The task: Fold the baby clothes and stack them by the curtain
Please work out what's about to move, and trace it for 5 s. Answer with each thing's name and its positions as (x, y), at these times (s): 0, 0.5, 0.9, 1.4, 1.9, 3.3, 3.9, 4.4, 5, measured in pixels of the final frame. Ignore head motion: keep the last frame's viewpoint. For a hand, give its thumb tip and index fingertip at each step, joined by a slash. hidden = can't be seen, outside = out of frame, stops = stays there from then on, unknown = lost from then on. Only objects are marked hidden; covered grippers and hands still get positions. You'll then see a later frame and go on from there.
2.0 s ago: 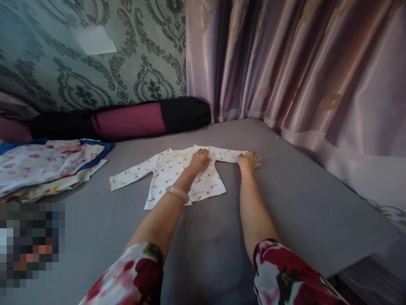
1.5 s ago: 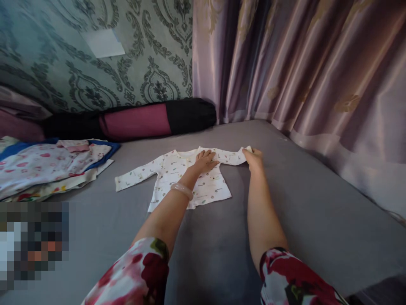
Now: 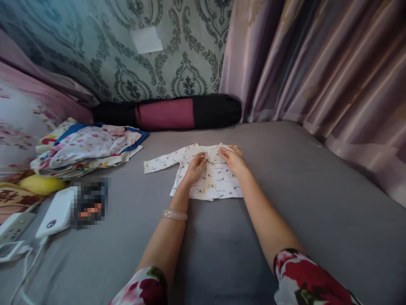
left hand: (205, 159)/(206, 153) (205, 158)/(207, 152) (202, 162)/(203, 155) (205, 164)/(203, 155) (207, 165)/(206, 158) (185, 157)/(188, 152) (149, 164)/(145, 166) (150, 166)/(149, 167) (146, 144)/(145, 149)
right hand: (223, 149)/(229, 145) (216, 158)/(211, 153) (219, 158)/(225, 151) (221, 156)/(226, 151) (222, 153)/(231, 147) (196, 158)/(198, 149) (192, 155)/(193, 150) (182, 155)/(183, 153) (180, 161)/(183, 150)

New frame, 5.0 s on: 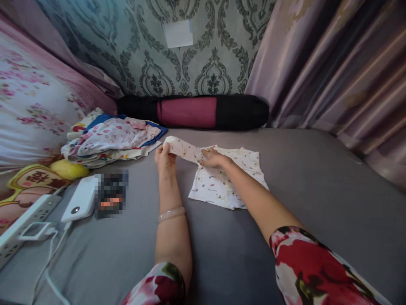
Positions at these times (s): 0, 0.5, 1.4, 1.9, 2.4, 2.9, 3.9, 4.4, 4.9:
left hand: (169, 141)/(166, 146) (191, 135)/(187, 140) (206, 158)/(210, 151) (203, 163)/(207, 154) (213, 159)/(217, 150) (219, 160)/(217, 154) (223, 161)/(216, 155) (224, 160)/(219, 150) (224, 160)/(219, 150)
right hand: (199, 162)/(201, 151) (200, 159)/(201, 150) (232, 159)/(228, 151) (238, 162)/(235, 149) (231, 159)/(228, 149) (222, 161)/(223, 154) (234, 158)/(235, 157) (235, 159)/(238, 150) (234, 159)/(237, 151)

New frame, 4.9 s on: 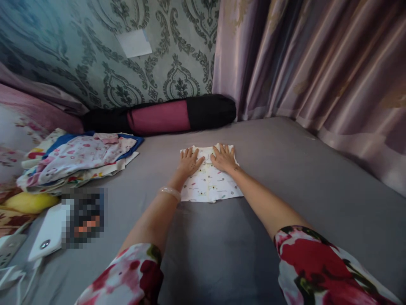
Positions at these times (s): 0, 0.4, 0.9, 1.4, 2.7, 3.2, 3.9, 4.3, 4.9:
white patterned baby shirt: (208, 174) (208, 174) (208, 174) (209, 174) (208, 177) (208, 164) (207, 157) stops
left hand: (203, 158)/(197, 149) (185, 159)/(180, 158) (181, 169)/(180, 170) (181, 174)/(177, 174) (183, 187)/(183, 184) (182, 163)/(185, 161) (183, 153)/(183, 153) (181, 151)/(181, 152) (193, 151)/(189, 149)
right hand: (212, 155)/(214, 147) (231, 151)/(231, 148) (235, 163)/(237, 164) (236, 167)/(238, 162) (238, 180)/(236, 178) (234, 157)/(232, 155) (231, 149)/(231, 149) (235, 149)/(234, 147) (223, 147)/(223, 143)

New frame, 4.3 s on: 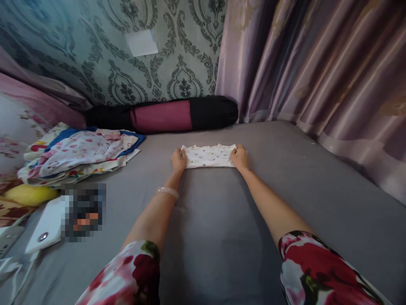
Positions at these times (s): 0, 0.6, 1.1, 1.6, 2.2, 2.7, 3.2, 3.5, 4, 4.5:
left hand: (183, 151)/(182, 151) (194, 151)/(191, 148) (205, 157)/(204, 152) (197, 156)/(191, 151) (194, 152)/(188, 147) (197, 155)/(190, 151) (204, 157)/(198, 151) (204, 155)/(200, 149) (206, 157)/(205, 152) (187, 158)/(190, 152)
right hand: (236, 150)/(235, 149) (224, 147)/(224, 144) (208, 159)/(205, 152) (213, 156)/(213, 149) (220, 151)/(224, 145) (221, 154)/(226, 148) (214, 156)/(216, 149) (212, 154)/(213, 147) (210, 158)/(209, 151) (202, 156)/(203, 149)

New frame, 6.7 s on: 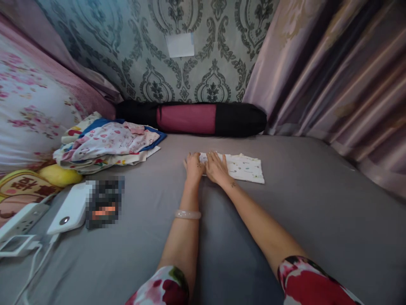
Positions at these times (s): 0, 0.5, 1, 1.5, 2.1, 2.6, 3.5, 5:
white patterned baby shirt: (230, 167) (230, 167) (230, 167) (230, 167) (230, 167) (230, 167) (229, 167) (236, 195)
left hand: (198, 162)/(202, 155) (210, 166)/(215, 162) (222, 166)/(222, 163) (221, 167)/(222, 163) (221, 167)/(222, 163) (221, 165)/(215, 160) (210, 160)/(210, 153) (199, 192)/(209, 189)
right hand: (207, 161)/(207, 154) (215, 166)/(215, 159) (226, 165)/(229, 158) (233, 162)/(236, 156) (236, 162)/(240, 157) (243, 163)/(248, 159) (250, 166)/(249, 160) (275, 201)/(262, 196)

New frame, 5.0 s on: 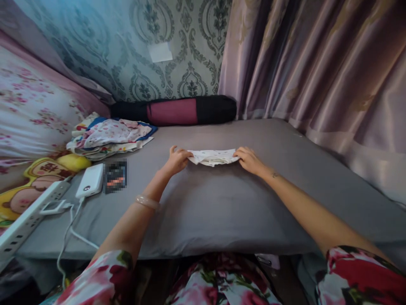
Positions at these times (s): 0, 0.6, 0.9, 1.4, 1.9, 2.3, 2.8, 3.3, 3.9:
left hand: (186, 159)/(194, 157) (190, 162)/(196, 159) (209, 158)/(210, 152) (211, 162)/(209, 154) (209, 162)/(200, 153) (202, 159)/(195, 152) (203, 160)/(198, 153) (208, 160)/(205, 153) (206, 159)/(206, 154)
right hand: (241, 158)/(232, 157) (234, 161)/(226, 160) (213, 156)/(211, 150) (214, 159)/(212, 152) (221, 157)/(223, 152) (226, 156)/(229, 151) (223, 157)/(225, 152) (217, 157)/(218, 151) (212, 157)/(212, 150)

